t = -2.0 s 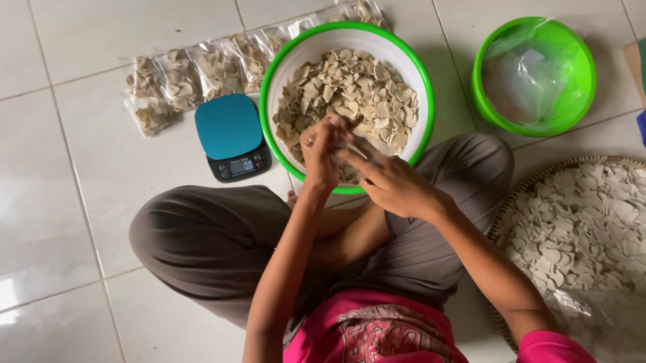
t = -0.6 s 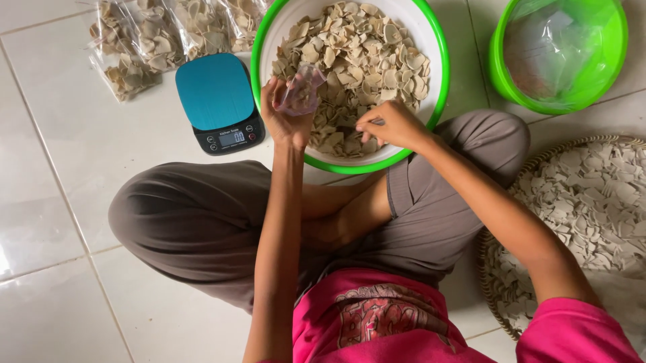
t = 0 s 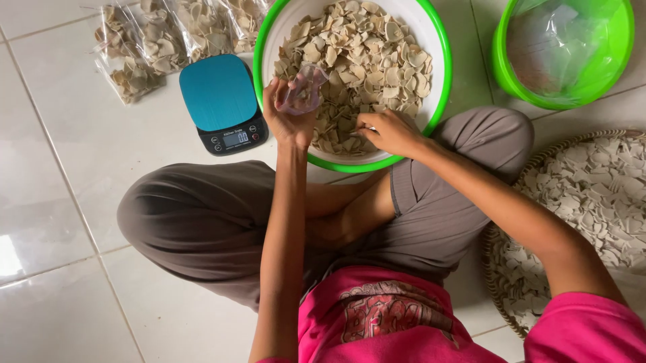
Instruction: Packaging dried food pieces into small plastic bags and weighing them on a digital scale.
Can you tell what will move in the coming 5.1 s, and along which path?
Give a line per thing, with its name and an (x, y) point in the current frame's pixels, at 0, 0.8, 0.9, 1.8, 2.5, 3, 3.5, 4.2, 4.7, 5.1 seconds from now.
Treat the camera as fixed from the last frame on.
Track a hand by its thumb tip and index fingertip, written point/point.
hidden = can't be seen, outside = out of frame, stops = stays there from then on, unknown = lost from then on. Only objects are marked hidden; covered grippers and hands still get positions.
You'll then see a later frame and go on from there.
small clear plastic bag: (304, 92) (304, 91) (305, 92) (310, 67) (303, 65) (303, 62) (303, 59) (306, 72) (307, 64) (307, 64)
metal spoon: (354, 133) (355, 128) (359, 121) (398, 24) (352, 102) (348, 121) (342, 135) (369, 39) (340, 36) (340, 28)
left hand: (276, 78)/(281, 99) (278, 79)/(284, 93) (279, 80)/(285, 94) (307, 84)/(297, 54) (293, 75)/(281, 52) (283, 78)/(294, 56) (275, 74)/(279, 47) (278, 71)/(299, 50) (304, 78)/(298, 48) (319, 83)/(310, 73)
right hand: (362, 131)/(359, 130) (374, 121)/(371, 122) (381, 112)/(376, 112) (421, 32)/(415, 31) (369, 110)/(360, 105) (357, 123)/(358, 129) (349, 133)/(345, 135) (389, 34)/(379, 36) (355, 31)/(342, 30) (366, 32)/(355, 29)

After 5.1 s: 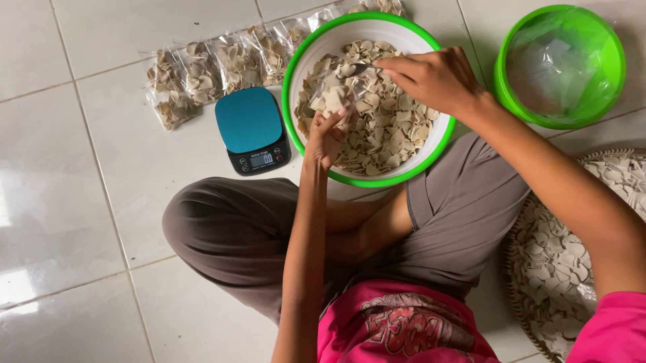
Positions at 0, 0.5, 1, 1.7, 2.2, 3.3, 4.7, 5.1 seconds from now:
small clear plastic bag: (333, 97) (334, 101) (335, 97) (333, 95) (329, 95) (328, 94) (337, 105) (347, 98)
metal spoon: (364, 66) (386, 65) (406, 64) (409, 67) (409, 68) (373, 141) (402, 84) (376, 65)
left hand: (344, 112)/(335, 104) (334, 108)/(341, 100) (319, 106)/(329, 104) (335, 109)/(316, 93) (325, 109)/(312, 95) (320, 103)/(315, 94) (321, 116)/(330, 101) (337, 113)/(339, 108)
right hand: (387, 68)/(377, 66) (408, 77)/(401, 66) (421, 81)/(414, 72) (421, 83)/(415, 75) (423, 84)/(417, 76) (380, 144)/(371, 145) (422, 76)/(411, 79) (404, 64)/(382, 61)

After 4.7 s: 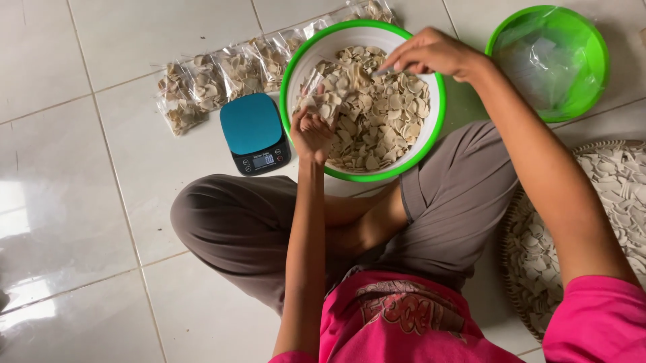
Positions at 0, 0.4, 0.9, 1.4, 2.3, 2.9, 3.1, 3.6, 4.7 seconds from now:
small clear plastic bag: (321, 98) (331, 91) (321, 93) (316, 91) (316, 88) (330, 91) (331, 87) (321, 87) (356, 41)
metal spoon: (378, 74) (351, 56) (370, 111) (362, 131) (364, 144) (375, 53) (353, 61) (393, 49) (395, 51)
left hand: (307, 108)/(315, 94) (322, 106)/(325, 101) (315, 99)/(313, 110) (310, 93)/(313, 106) (313, 103)/(311, 106) (323, 105)/(323, 104) (324, 102)/(325, 105) (328, 93)/(318, 112) (366, 60)/(336, 24)
right hand: (395, 65)/(385, 69) (375, 54)/(356, 53) (380, 114)/(375, 110) (371, 134)/(370, 134) (371, 139)/(364, 143) (391, 43)/(380, 48) (377, 56)/(355, 60) (408, 63)/(399, 51) (411, 63)/(401, 54)

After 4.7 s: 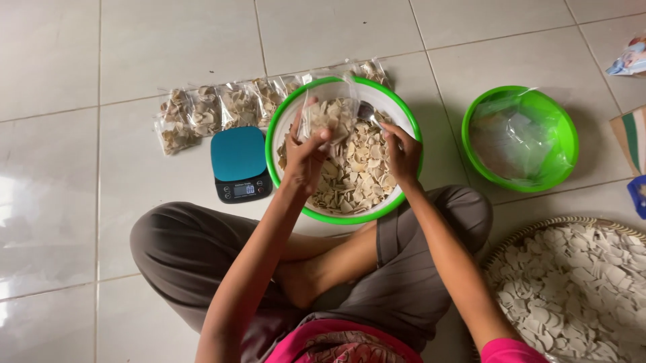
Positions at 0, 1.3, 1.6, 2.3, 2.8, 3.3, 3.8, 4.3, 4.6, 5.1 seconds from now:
small clear plastic bag: (328, 114) (219, 137) (226, 147) (227, 147) (227, 147) (227, 149) (218, 150) (229, 142) (254, 130) (287, 126)
metal spoon: (376, 120) (410, 138) (407, 136) (408, 136) (406, 136) (373, 144) (311, 176) (302, 178) (321, 183) (355, 171)
left hand: (334, 131)/(317, 96) (216, 140)/(211, 132) (223, 144)/(221, 137) (207, 133)/(202, 130) (210, 141)/(211, 140) (211, 142)/(212, 150) (199, 148)/(207, 148) (207, 139)/(211, 140) (271, 138)/(236, 123) (297, 135)/(282, 111)
right hand: (388, 133)/(381, 123) (421, 157)/(416, 143) (415, 157)/(411, 142) (419, 157)/(413, 143) (417, 157)/(411, 144) (385, 160)/(382, 155) (321, 181)/(317, 179) (310, 182)/(309, 182) (336, 185)/(334, 184) (372, 171)/(368, 167)

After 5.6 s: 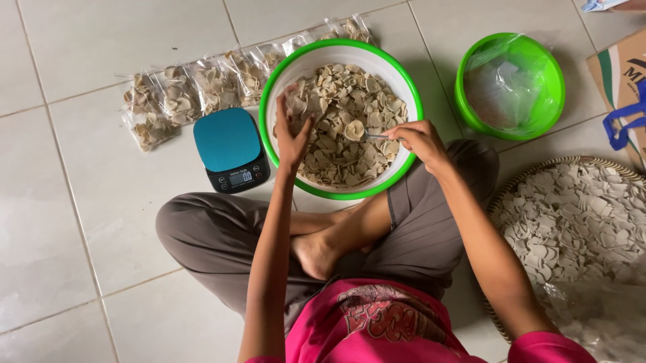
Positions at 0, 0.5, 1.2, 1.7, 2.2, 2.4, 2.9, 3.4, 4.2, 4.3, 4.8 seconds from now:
metal spoon: (370, 135) (376, 130) (384, 125) (373, 132) (354, 141) (350, 141) (346, 134) (345, 131) (353, 135) (350, 134) (344, 138)
right hand: (390, 134)/(383, 130) (394, 132)/(388, 127) (402, 126)/(395, 121) (387, 137)/(381, 131) (359, 147)/(360, 151) (352, 149)/(357, 151) (351, 140)/(353, 138) (353, 133)/(348, 132) (359, 142)/(356, 139) (360, 140)/(355, 136) (354, 149)/(355, 148)

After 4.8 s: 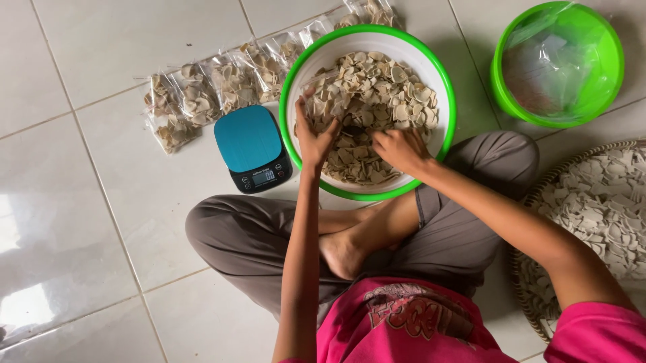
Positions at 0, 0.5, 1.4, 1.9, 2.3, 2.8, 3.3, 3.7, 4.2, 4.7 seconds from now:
small clear plastic bag: (323, 102) (325, 103) (323, 105) (320, 104) (319, 102) (319, 101) (321, 103) (324, 101) (318, 107) (236, 134)
metal spoon: (365, 132) (368, 135) (366, 80) (369, 127) (371, 137) (371, 136) (379, 137) (378, 94) (374, 74) (388, 130)
left hand: (332, 115)/(307, 84) (338, 114)/(313, 83) (339, 114)/(317, 94) (332, 116)/(307, 92) (332, 113)/(307, 90) (335, 112)/(310, 89) (337, 111)/(313, 87) (337, 114)/(317, 89) (332, 106)/(318, 89) (245, 132)/(233, 119)
right hand: (376, 143)/(377, 142) (374, 142)/(369, 139) (384, 79)/(372, 77) (385, 138)/(381, 136) (386, 144)/(380, 142) (374, 142)/(371, 143) (391, 138)/(388, 137) (395, 98)/(385, 93) (395, 92)/(383, 79) (402, 139)/(394, 133)

